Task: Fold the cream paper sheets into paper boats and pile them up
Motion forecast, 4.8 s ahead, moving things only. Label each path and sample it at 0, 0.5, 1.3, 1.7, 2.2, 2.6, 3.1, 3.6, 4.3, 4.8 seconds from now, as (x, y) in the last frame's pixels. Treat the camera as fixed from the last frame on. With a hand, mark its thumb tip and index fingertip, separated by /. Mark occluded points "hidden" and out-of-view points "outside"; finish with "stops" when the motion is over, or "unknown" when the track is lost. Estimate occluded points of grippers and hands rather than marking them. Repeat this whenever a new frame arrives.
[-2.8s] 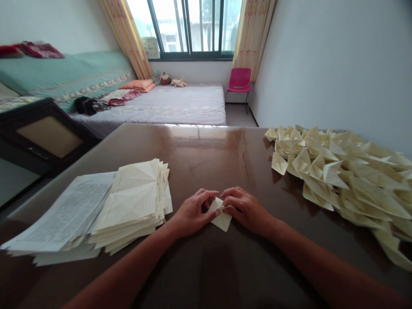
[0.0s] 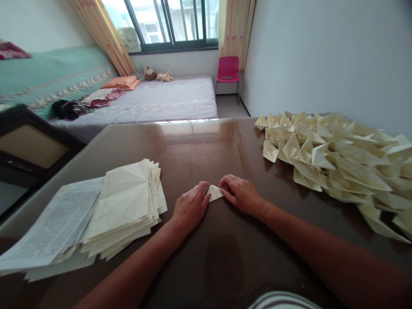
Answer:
cream paper folded into a boat: (215, 193) (214, 193) (217, 192) (215, 193) (219, 198) (214, 196) (215, 198) (216, 200) stops
left hand: (209, 195)/(209, 188) (208, 203)/(216, 194) (210, 203)/(211, 201) (208, 203)/(211, 196) (210, 205)/(218, 198) (212, 202)/(217, 191) (212, 202)/(219, 189) (213, 204)/(221, 191) (211, 206)/(221, 192) (215, 208)/(218, 192)
right hand: (222, 190)/(223, 189) (224, 199)/(213, 191) (232, 203)/(229, 201) (221, 196)/(217, 188) (217, 206)/(213, 193) (214, 205)/(215, 194) (214, 204)/(217, 194) (217, 207)/(217, 198) (218, 208)/(216, 199) (223, 207)/(212, 195)

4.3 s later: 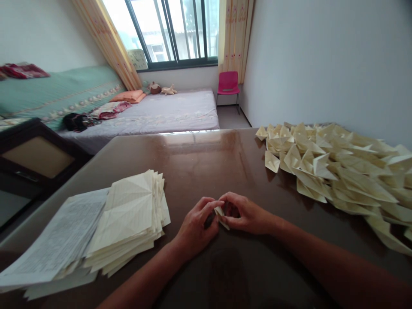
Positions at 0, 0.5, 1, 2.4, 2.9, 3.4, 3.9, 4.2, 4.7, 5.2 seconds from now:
left hand: (215, 218)/(225, 203) (219, 220)/(222, 203) (215, 220)/(222, 208) (216, 218)/(219, 217) (217, 227)/(225, 218) (218, 231)/(228, 223) (214, 224)/(225, 224) (213, 224)/(223, 225) (214, 223)/(225, 224) (223, 221)/(224, 214)
right hand: (223, 220)/(220, 211) (227, 219)/(217, 207) (226, 219)/(215, 207) (231, 213)/(227, 214) (228, 216)/(227, 216) (227, 214)/(217, 212) (229, 212)/(220, 214) (226, 216)/(220, 213) (223, 213)/(218, 203) (225, 215)/(221, 208)

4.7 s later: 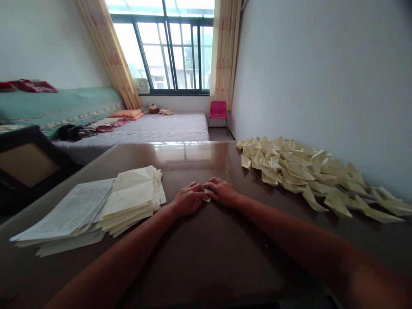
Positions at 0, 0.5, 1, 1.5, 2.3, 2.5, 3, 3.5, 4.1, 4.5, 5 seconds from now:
cream paper folded into a boat: (206, 197) (209, 198) (209, 197) (209, 189) (211, 189) (211, 189) (210, 191) (207, 182) stops
left hand: (200, 199)/(208, 200) (207, 199)/(208, 195) (209, 195)/(206, 187) (206, 188)/(206, 191) (205, 187)/(204, 190) (206, 188)/(208, 185) (207, 188)/(208, 189) (198, 180)/(197, 180) (209, 194)/(206, 186) (204, 186)/(199, 189) (204, 186)/(197, 189)
right hand: (208, 194)/(204, 188) (209, 196)/(206, 192) (210, 195)/(208, 191) (209, 190)/(212, 192) (212, 186)/(215, 190) (212, 185)/(213, 188) (210, 187)/(211, 191) (215, 180)/(217, 180) (215, 183)/(218, 183) (214, 180)/(219, 180) (212, 185)/(215, 179)

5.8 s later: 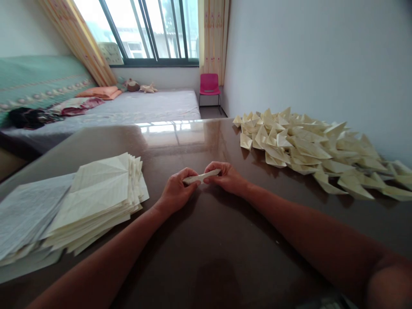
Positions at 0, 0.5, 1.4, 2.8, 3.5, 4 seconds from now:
cream paper folded into a boat: (202, 177) (203, 175) (201, 174) (236, 133) stops
left hand: (200, 182)/(197, 180) (194, 185)/(195, 174) (190, 178)/(194, 171) (188, 181)/(195, 182) (158, 189)/(165, 180) (121, 208)/(120, 187)
right hand: (205, 182)/(207, 178) (210, 180)/(208, 174) (210, 172)/(209, 175) (209, 166)/(208, 163) (208, 177)/(205, 176) (209, 178)/(205, 178)

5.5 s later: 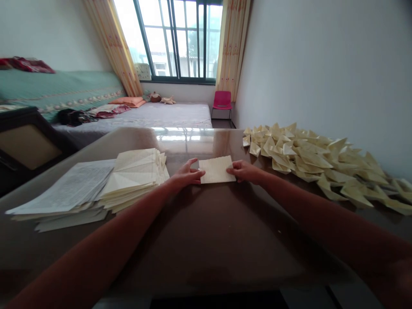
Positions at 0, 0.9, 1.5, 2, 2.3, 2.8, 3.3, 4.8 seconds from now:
left hand: (206, 169)/(199, 159) (205, 182)/(206, 178) (216, 192)/(221, 186) (213, 187)/(215, 184) (209, 185)/(211, 184) (208, 185)/(212, 184) (213, 186)/(217, 177) (208, 190)/(216, 192)
right hand: (226, 171)/(225, 173) (224, 173)/(220, 172) (226, 170)/(222, 168) (227, 185)/(225, 177) (231, 177)/(228, 179) (221, 189)/(228, 190) (220, 183)/(213, 168) (227, 179)/(224, 181)

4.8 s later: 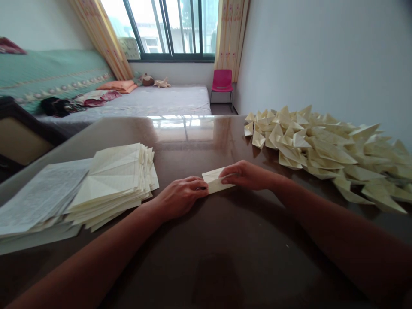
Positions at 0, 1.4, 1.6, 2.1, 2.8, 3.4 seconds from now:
left hand: (201, 195)/(211, 196) (216, 213)/(221, 187) (216, 213)/(220, 188) (218, 214)/(219, 190) (209, 205)/(215, 191) (205, 192)/(205, 195)
right hand: (224, 183)/(221, 183) (217, 171)/(215, 172) (217, 170)/(216, 171) (209, 221)/(203, 180) (214, 224)/(211, 180) (222, 182)/(220, 161)

